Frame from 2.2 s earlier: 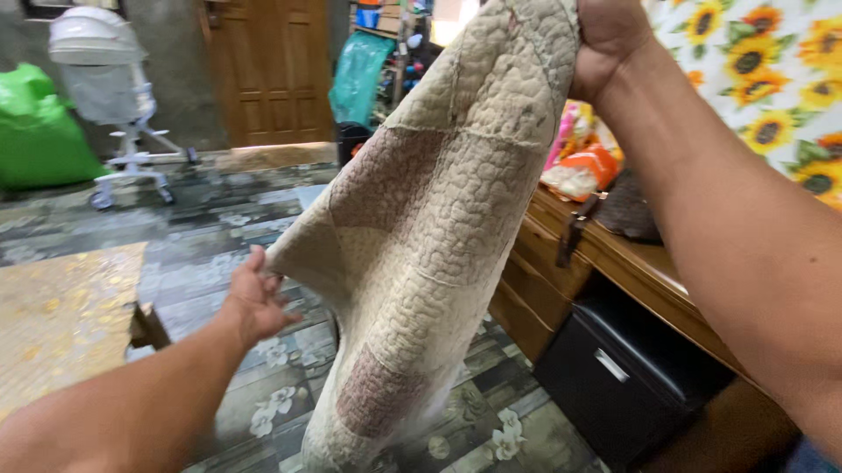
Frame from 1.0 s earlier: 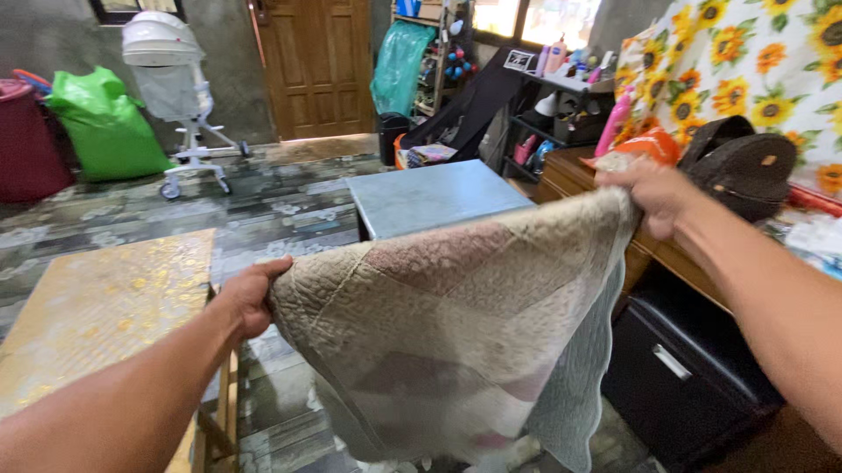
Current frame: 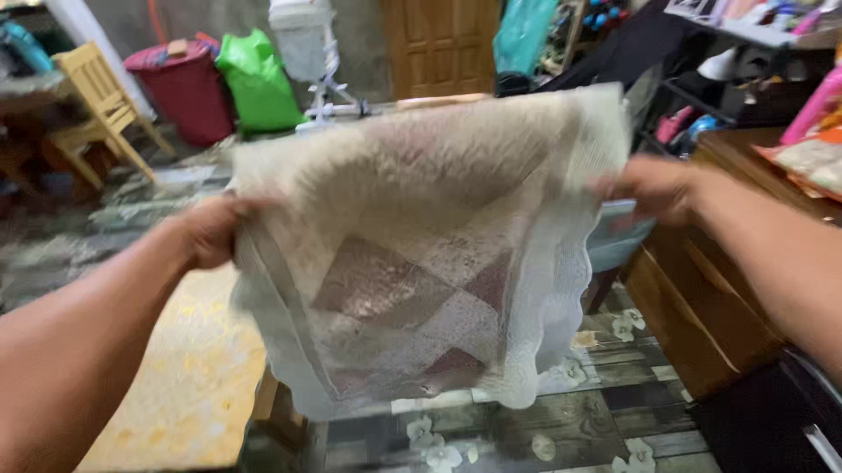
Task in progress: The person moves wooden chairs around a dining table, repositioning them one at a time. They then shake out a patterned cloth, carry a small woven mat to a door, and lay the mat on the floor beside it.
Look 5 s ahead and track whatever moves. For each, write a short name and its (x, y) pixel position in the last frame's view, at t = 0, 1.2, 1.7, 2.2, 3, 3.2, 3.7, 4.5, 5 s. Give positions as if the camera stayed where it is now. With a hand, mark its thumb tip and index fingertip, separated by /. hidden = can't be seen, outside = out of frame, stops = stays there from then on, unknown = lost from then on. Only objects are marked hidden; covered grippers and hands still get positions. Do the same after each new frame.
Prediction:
quilted patchwork runner rug: (421, 250) (435, 252) (438, 256) (430, 277) (413, 234) (405, 208) (400, 219) (426, 379) (433, 430)
left hand: (266, 188)/(285, 188) (250, 141)/(279, 161) (263, 166)/(276, 178) (270, 197)/(280, 211) (224, 122)/(235, 137) (186, 55)/(205, 63) (189, 100)/(206, 110) (249, 318)/(258, 329) (278, 425)/(287, 441)
right hand: (604, 158)/(588, 160) (623, 119)/(605, 137) (609, 139)/(603, 154) (592, 165)/(586, 180) (583, 98)/(573, 115) (583, 44)/(569, 64) (576, 83)/(560, 102) (583, 291)/(579, 302) (593, 368)/(593, 375)

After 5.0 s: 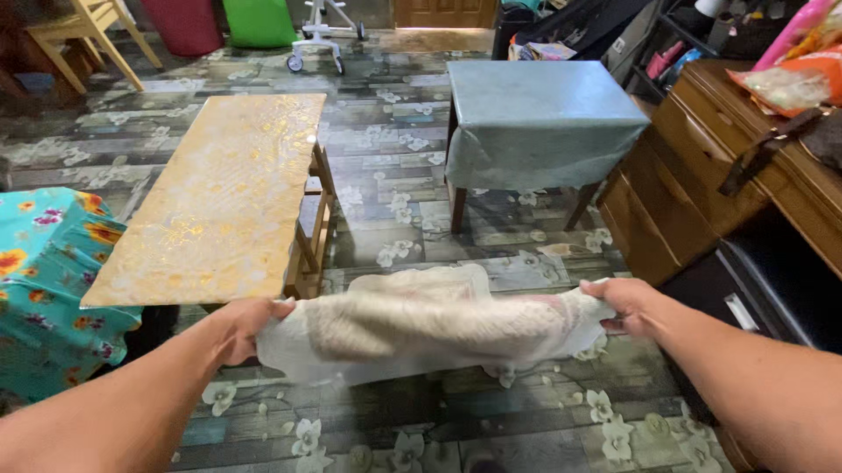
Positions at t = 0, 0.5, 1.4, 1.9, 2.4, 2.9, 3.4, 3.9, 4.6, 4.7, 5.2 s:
quilted patchwork runner rug: (428, 322) (430, 378) outside outside outside (412, 469) (420, 422) (416, 390) (360, 450) stops
left hand: (292, 302)/(298, 317) (272, 377)/(290, 393) outside outside outside outside outside outside outside outside outside
right hand: (580, 286)/(579, 294) (607, 393)/(607, 404) outside outside outside outside outside outside outside outside outside

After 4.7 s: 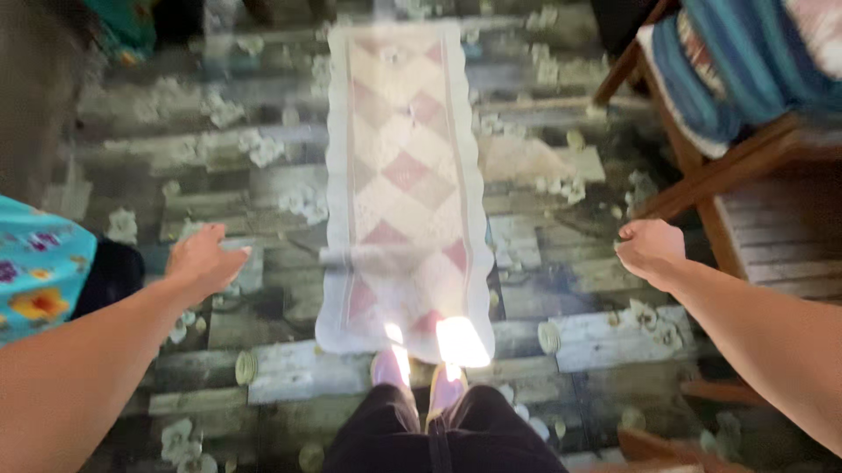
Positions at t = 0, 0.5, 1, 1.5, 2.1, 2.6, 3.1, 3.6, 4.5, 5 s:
left hand: (249, 253)/(223, 235) (222, 262)/(198, 217) (203, 281)/(172, 215) (224, 303)/(191, 233) (211, 304)/(176, 223) (192, 224)/(160, 145) (183, 147)/(163, 67) (201, 0)/outside outside outside
right hand: (629, 248)/(626, 239) (543, 247)/(562, 224) (464, 311)/(488, 280) (453, 301)/(478, 267) (466, 289)/(494, 263) (452, 235)/(484, 220) (416, 184)/(459, 182) outside outside outside

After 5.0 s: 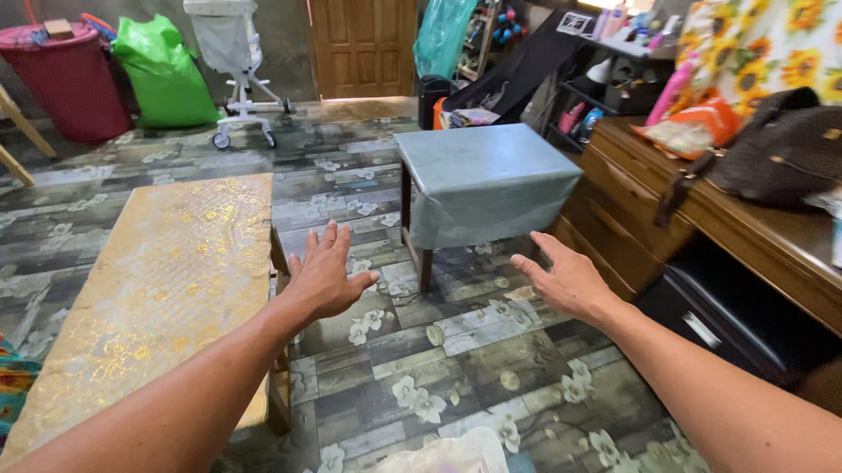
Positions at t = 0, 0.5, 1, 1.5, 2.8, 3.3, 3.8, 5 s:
floral oval mat: (478, 116) (478, 116) (478, 116) (478, 116) (478, 116) (478, 116) (495, 101) (468, 27)
left hand: (375, 278)/(343, 227) (347, 199)/(323, 165) (350, 137)/(331, 110) (353, 93)/(344, 73) (438, 53)/(440, 47) (458, 70)/(460, 65) (468, 83)/(467, 81) (463, 6)/(460, 11)
right hand: (517, 263)/(538, 235) (457, 166)/(474, 154) (431, 122)/(443, 109) (416, 91)/(431, 84) (478, 68)/(490, 67) (491, 106)/(502, 108) (497, 113)/(499, 114) (467, 2)/(469, 1)

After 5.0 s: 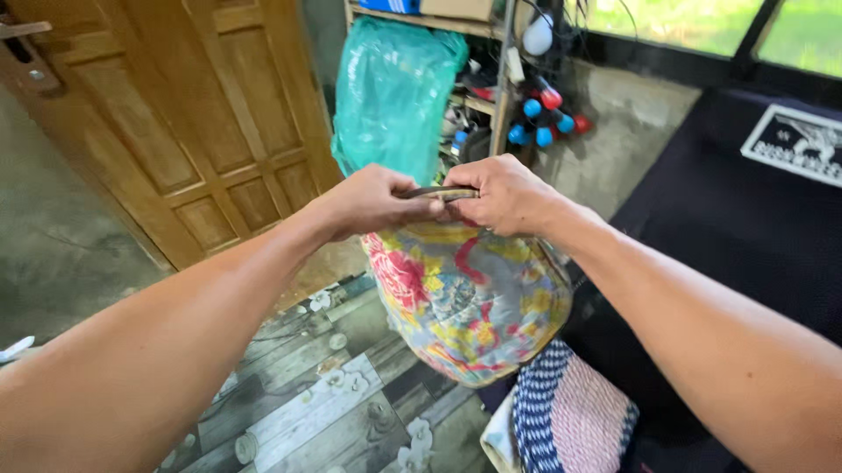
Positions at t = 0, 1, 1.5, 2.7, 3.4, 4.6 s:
floral oval mat: (467, 292) (312, 206) (281, 175) (212, 159) (228, 140) (278, 198)
left hand: (430, 219)/(420, 225) (251, 176)/(249, 177) (168, 139)/(164, 147) (189, 115)/(182, 117) (163, 108)/(165, 103) (176, 195)/(184, 203)
right hand: (443, 215)/(450, 199) (334, 150)/(339, 147) (351, 122)/(359, 126) (205, 108)/(203, 103) (249, 83)/(249, 78) (329, 147)/(333, 152)

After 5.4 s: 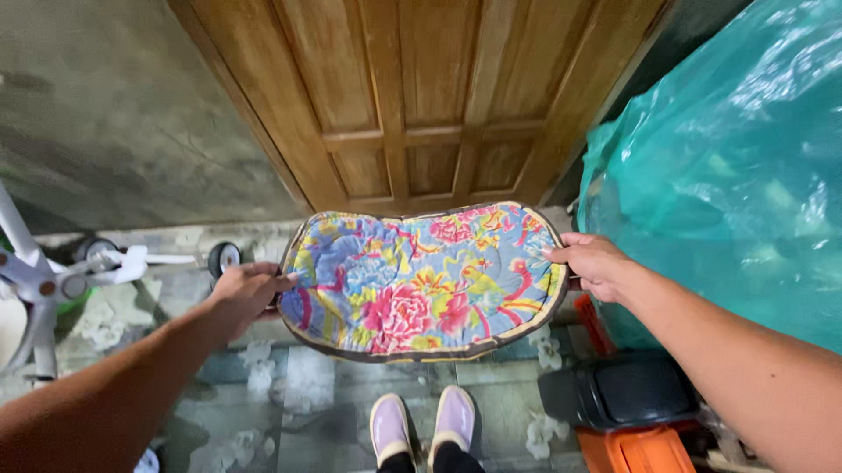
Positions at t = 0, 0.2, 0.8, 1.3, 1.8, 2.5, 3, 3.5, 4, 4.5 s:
floral oval mat: (424, 281) (433, 274) (444, 251) (433, 275) stops
left hand: (293, 278)/(293, 279) (321, 269)/(315, 275) (354, 255)/(353, 257) (356, 262)/(336, 261) (366, 239)/(344, 218) (463, 232)/(443, 131) outside outside outside outside
right hand: (543, 252)/(540, 250) (544, 245)/(541, 242) (535, 232)/(534, 231) (542, 230)/(549, 227) (524, 222)/(539, 202) (686, 348)/(780, 249) outside outside outside outside

